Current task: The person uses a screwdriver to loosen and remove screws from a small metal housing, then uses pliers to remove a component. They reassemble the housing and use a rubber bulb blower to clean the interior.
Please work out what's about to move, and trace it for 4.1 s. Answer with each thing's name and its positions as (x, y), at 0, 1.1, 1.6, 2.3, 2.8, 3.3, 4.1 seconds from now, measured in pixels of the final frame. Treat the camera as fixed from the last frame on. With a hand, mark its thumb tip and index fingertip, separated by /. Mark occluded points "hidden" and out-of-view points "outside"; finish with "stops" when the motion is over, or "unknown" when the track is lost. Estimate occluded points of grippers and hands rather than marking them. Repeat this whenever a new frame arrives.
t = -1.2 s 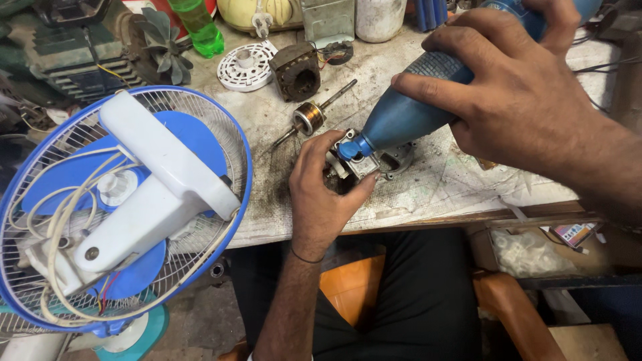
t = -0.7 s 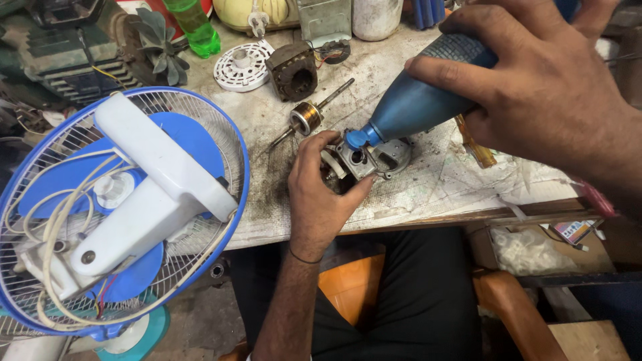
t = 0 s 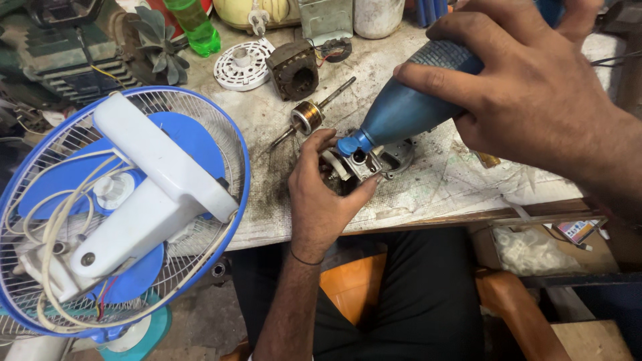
blue plastic oil bottle: (446, 70) (443, 69) (441, 71) (447, 78) outside (464, 6) outside
left hand: (377, 180)/(331, 130) (375, 180)/(339, 136) (375, 180)/(340, 137) (373, 179)/(341, 135) (371, 180)/(347, 137) (368, 176)/(337, 130) (371, 177)/(339, 134)
right hand: (456, 96)/(410, 79) (442, 110)/(396, 95) (440, 199)/(412, 198) (466, 258)/(458, 249) (470, 280)/(471, 275) (463, 291)/(465, 284) (463, 299)/(464, 290)

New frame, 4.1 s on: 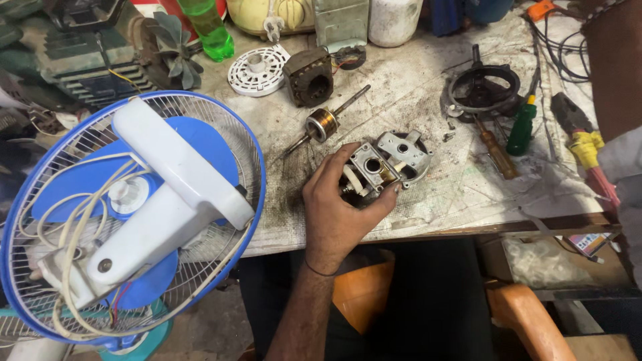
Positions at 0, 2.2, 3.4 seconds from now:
blue plastic oil bottle: (488, 9) hidden outside

